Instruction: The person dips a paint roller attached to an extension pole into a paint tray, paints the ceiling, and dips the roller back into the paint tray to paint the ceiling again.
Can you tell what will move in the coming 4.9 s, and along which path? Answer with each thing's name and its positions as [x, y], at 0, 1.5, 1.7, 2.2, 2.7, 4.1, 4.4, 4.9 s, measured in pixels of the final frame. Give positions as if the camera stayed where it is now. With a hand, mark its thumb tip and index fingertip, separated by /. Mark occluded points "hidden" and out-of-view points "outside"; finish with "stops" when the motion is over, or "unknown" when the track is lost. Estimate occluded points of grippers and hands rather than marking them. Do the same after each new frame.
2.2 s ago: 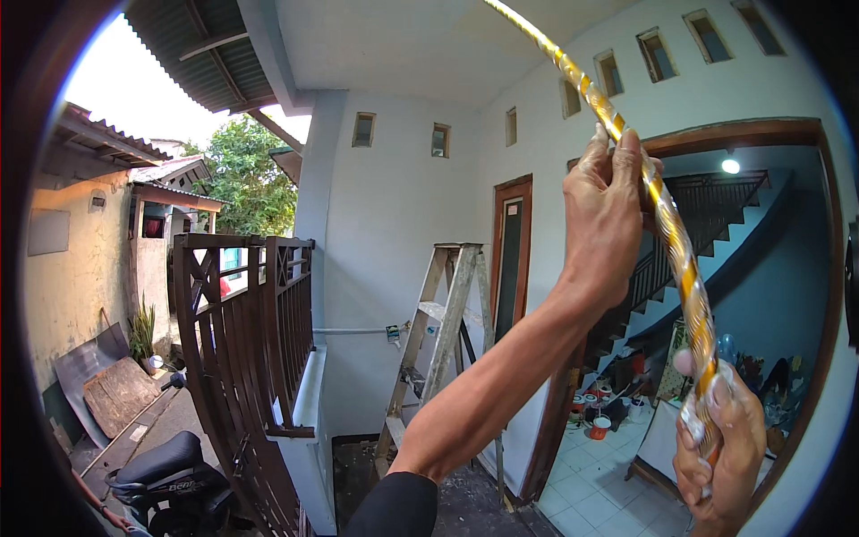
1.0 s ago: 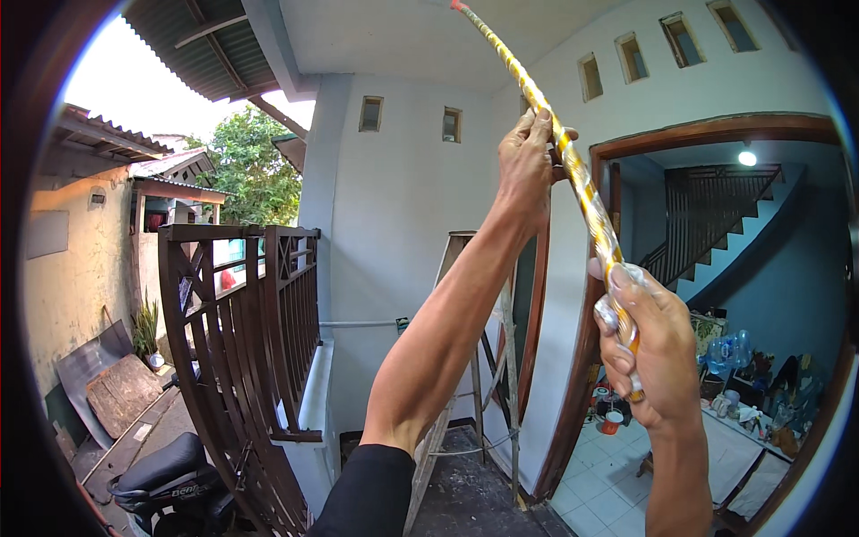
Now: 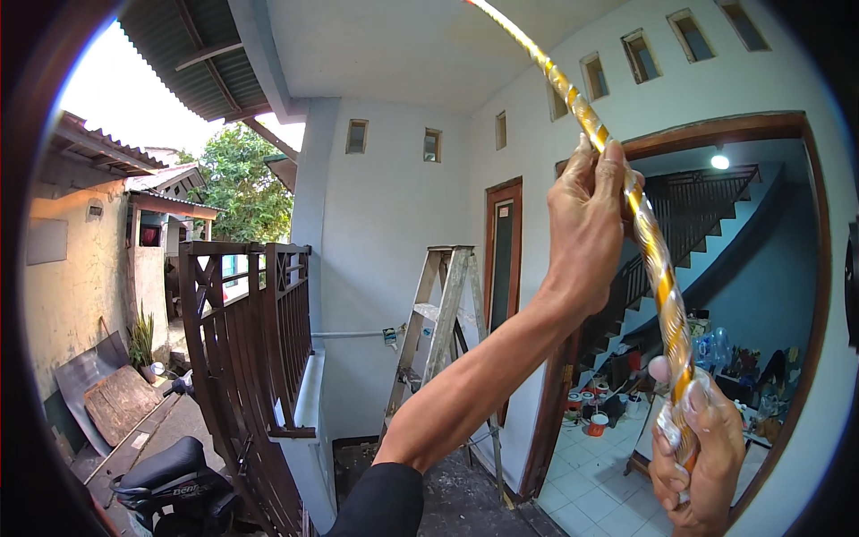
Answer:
paint roller on gold extension pole: [599, 134] [476, 161] [470, 181] [611, 395] [735, 475] outside outside outside
left hand: [616, 146]/[629, 154] [478, 148]/[488, 152] [472, 175]/[485, 180] [604, 435]/[597, 434] [713, 517]/[705, 499] outside outside outside
right hand: [708, 378]/[664, 371] [513, 243]/[503, 252] [512, 296]/[504, 302] outside outside outside outside unknown

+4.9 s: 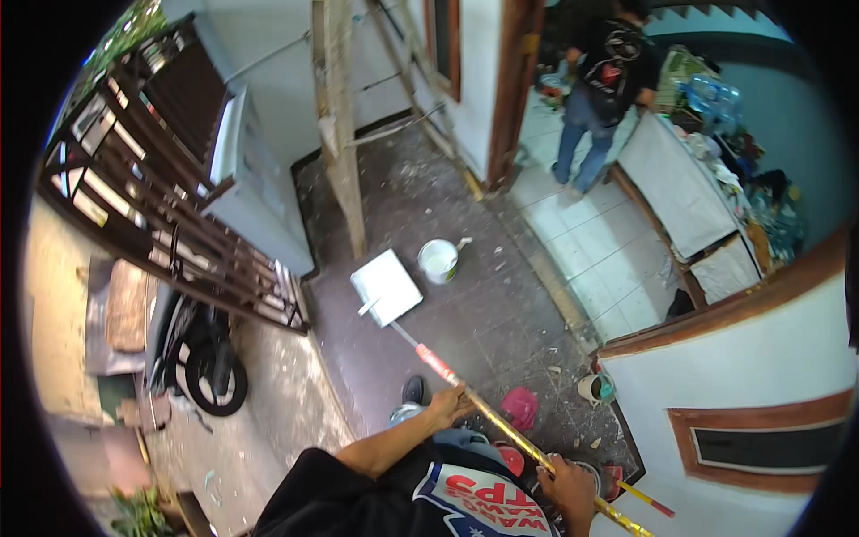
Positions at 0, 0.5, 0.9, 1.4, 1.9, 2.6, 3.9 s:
paint roller on gold extension pole: [481, 405] [457, 390] [430, 358] [413, 340] [432, 365] [429, 364] [419, 359]
left hand: [462, 383]/[468, 389] [446, 376]/[451, 381] [373, 378]/[371, 375] [362, 380]/[359, 377] [370, 368]/[367, 364] [373, 378]/[370, 373] [380, 388]/[379, 376]
right hand: [541, 469]/[553, 465] [490, 444]/[500, 437] [450, 398]/[461, 393] [425, 368]/[436, 368] [457, 418]/[469, 414] [457, 413]/[467, 407] [462, 413]/[470, 416]

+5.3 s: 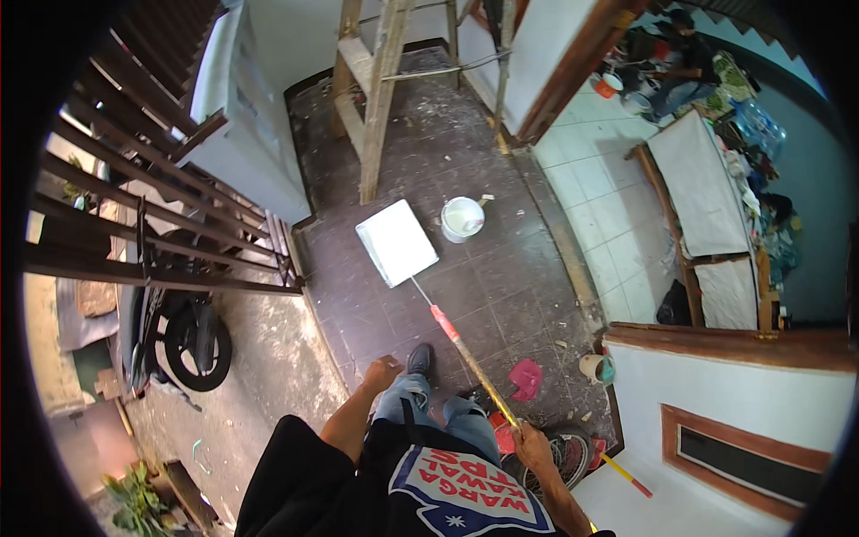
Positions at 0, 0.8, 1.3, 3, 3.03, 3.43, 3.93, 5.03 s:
paint roller on gold extension pole: [481, 376] [477, 362] [476, 351] hidden hidden hidden [477, 331] hidden
left hand: [403, 368]/[396, 364] [402, 363]/[393, 361] [402, 372]/[393, 369] [406, 339]/[401, 335] [408, 337]/[402, 332] [418, 339]/[412, 332] [426, 374]/[418, 368] unknown
right hand: [513, 428]/[519, 430] [512, 419]/[516, 419] [501, 399]/[507, 399] [571, 374]/[572, 366] [575, 374]/[576, 366] [603, 398]/[602, 390] [619, 435]/[619, 428] [776, 412]/[773, 361]

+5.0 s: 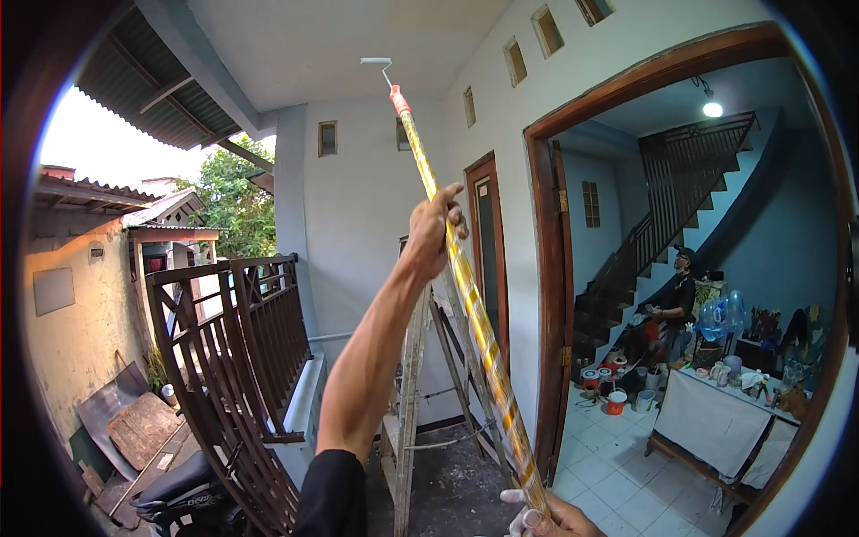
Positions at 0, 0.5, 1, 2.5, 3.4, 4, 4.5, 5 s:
paint roller on gold extension pole: [438, 208] [468, 177] [449, 146] [558, 43] [699, 13] [458, 120] [450, 120] [612, 28]
left hand: [456, 187]/[464, 191] [476, 170]/[479, 184] [450, 120]/[454, 133] [538, 10]/[535, 30] outside/[627, 2] [458, 105]/[464, 109] [455, 107]/[461, 110] [587, 16]/[583, 28]
right hand: [535, 518]/[513, 497] [528, 384]/[512, 378] [492, 310]/[479, 321] [714, 240]/[664, 247] unknown

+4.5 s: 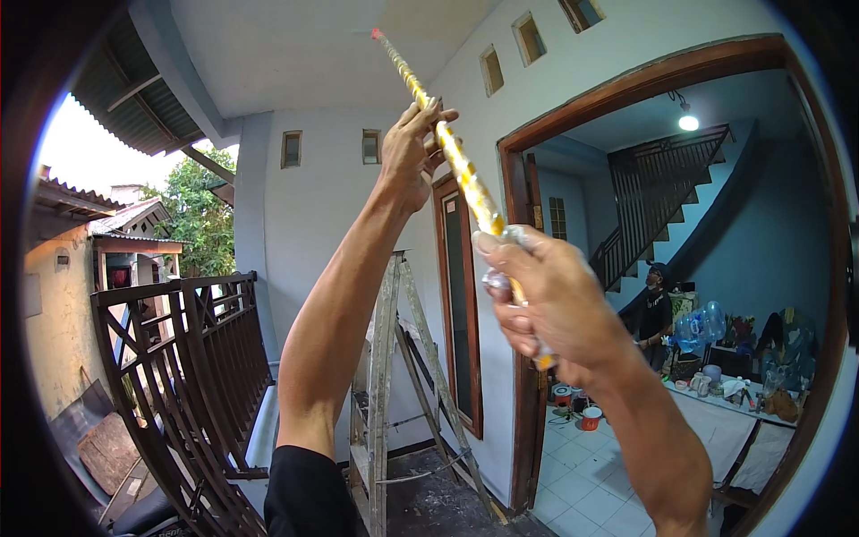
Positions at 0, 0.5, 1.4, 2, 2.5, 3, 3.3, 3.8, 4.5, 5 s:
paint roller on gold extension pole: [429, 111] outside hidden [452, 78] [456, 87] hidden hidden outside [418, 121] [525, 78]
left hand: [433, 102]/[439, 107] outside/[612, 4] outside [453, 62]/[461, 68] [458, 67]/[461, 74] unknown

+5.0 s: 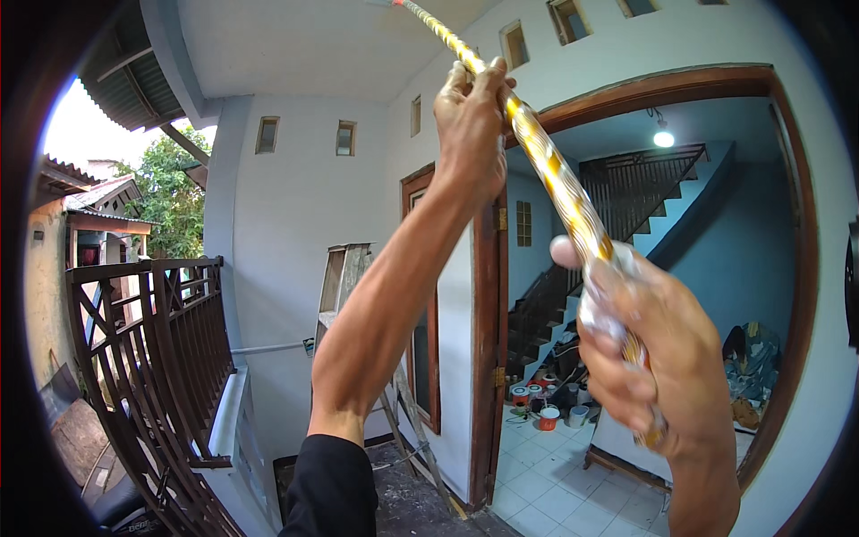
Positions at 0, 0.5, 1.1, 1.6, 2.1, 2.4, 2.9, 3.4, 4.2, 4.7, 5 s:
paint roller on gold extension pole: [499, 91] hidden [579, 75] [409, 129] [412, 125] [520, 80] [765, 109] [522, 107] [386, 116] outside hidden

